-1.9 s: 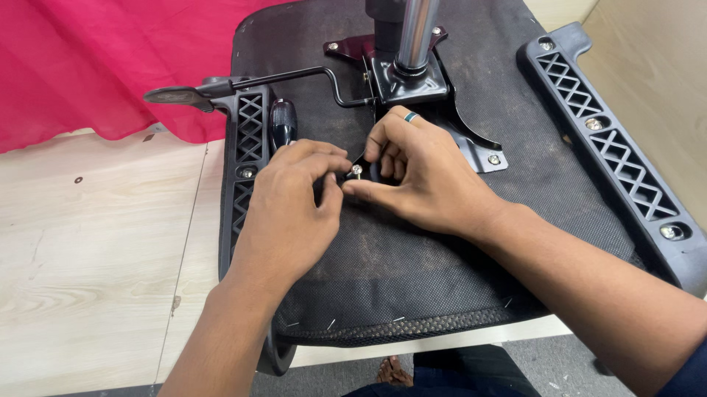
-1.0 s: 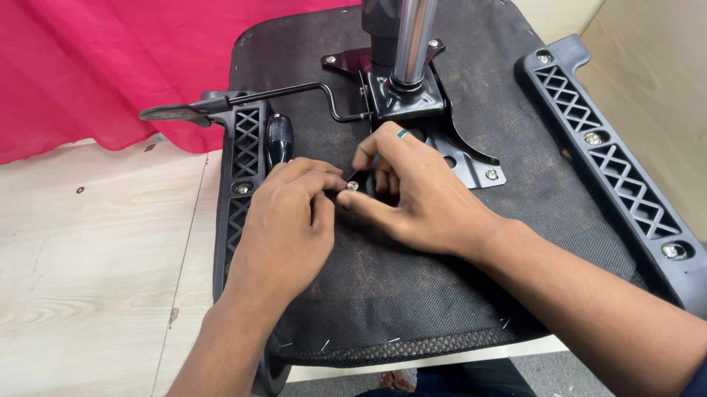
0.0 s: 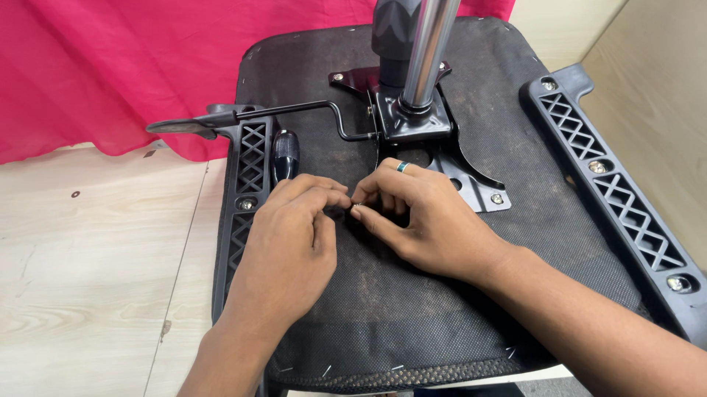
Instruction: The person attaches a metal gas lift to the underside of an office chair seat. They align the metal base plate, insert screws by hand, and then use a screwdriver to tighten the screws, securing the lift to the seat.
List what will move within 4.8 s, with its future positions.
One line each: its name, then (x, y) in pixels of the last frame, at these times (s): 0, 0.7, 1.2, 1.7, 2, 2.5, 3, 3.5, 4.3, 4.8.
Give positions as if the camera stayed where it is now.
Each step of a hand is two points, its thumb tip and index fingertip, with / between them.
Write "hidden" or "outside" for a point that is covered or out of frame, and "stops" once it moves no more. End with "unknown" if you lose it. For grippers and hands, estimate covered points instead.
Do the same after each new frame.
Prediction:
black-handled screwdriver: (286, 162) (286, 162) (297, 173) (301, 180) (301, 176) (343, 149) (404, 86) (391, 43) (395, 34) (417, 27)
left hand: (324, 215)/(342, 202) (313, 205)/(327, 189) (309, 203)/(274, 166) (311, 203)/(282, 184) (310, 201)/(296, 189) (354, 208)/(342, 171) (375, 234)/(346, 198) (374, 209)/(359, 199) (366, 209)/(355, 198) (365, 211)/(360, 197)
right hand: (354, 219)/(359, 201) (358, 220)/(368, 204) (354, 219)/(363, 204) (358, 231)/(355, 183) (357, 223)/(355, 183) (343, 168)/(352, 76) (390, 109)/outside (365, 82)/outside (373, 76)/outside (383, 55)/outside

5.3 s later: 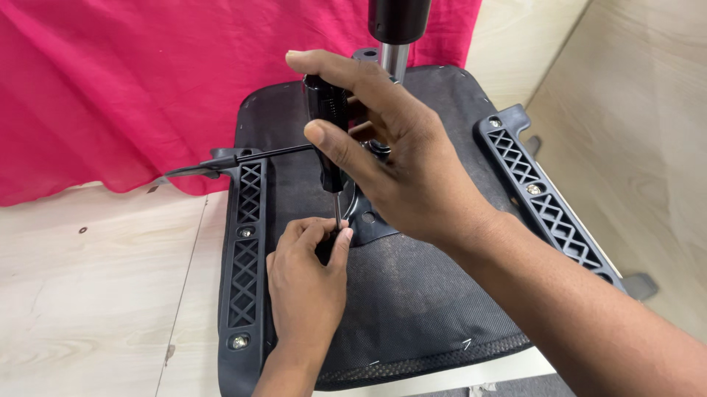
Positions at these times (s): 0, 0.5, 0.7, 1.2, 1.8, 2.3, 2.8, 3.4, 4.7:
black-handled screwdriver: (329, 126) (319, 127) (317, 126) (327, 124) (318, 117) (305, 127) (315, 121) (323, 116) (330, 155)
right hand: (310, 136)/(294, 58) (316, 138)/(303, 72) (300, 144)/(287, 70) (317, 136)/(306, 65) (306, 117)/(288, 46) (296, 136)/(274, 65) (301, 124)/(285, 53) (306, 124)/(293, 57) (317, 157)/(312, 97)

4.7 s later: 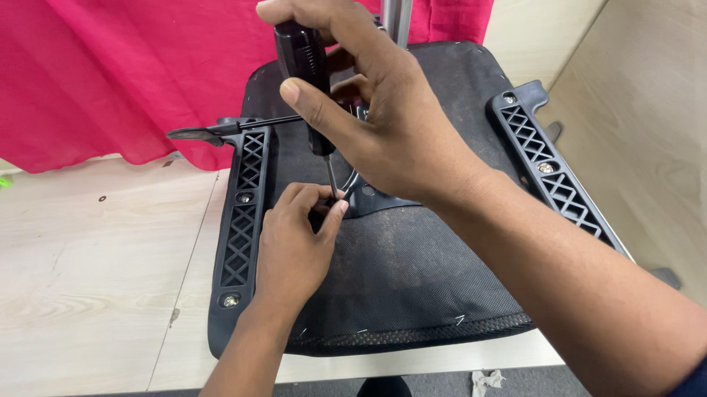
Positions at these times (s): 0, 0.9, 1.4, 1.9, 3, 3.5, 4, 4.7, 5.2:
black-handled screwdriver: (310, 94) (327, 87) (343, 86) (314, 88) (319, 89) (322, 96) (314, 93) (325, 94) (325, 93)
right hand: (297, 96)/(290, 26) (321, 79)/(309, 3) (337, 55)/(329, 5) (289, 75)/(276, 20) (301, 81)/(293, 24) (318, 66)/(304, 7) (317, 62)/(289, 29) (300, 58)/(310, 49) (304, 63)/(318, 61)

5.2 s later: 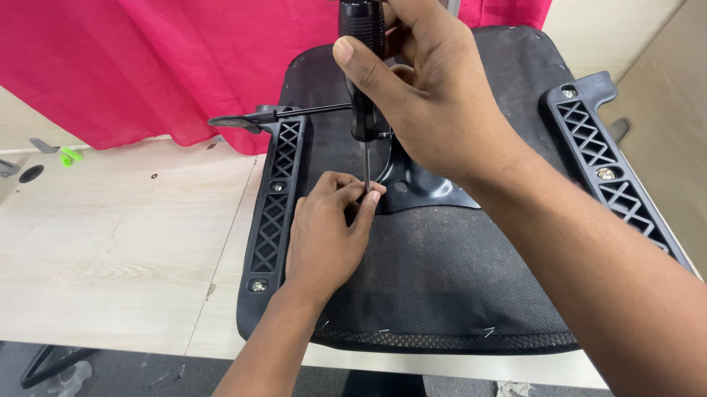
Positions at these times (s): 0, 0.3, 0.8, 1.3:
left hand: (375, 193)/(378, 192) (377, 194)/(379, 192) (374, 194)/(365, 190) (377, 194)/(363, 192)
right hand: (343, 47)/(358, 44) (345, 55)/(360, 46) (344, 40)/(351, 38) (359, 27)/(387, 50)

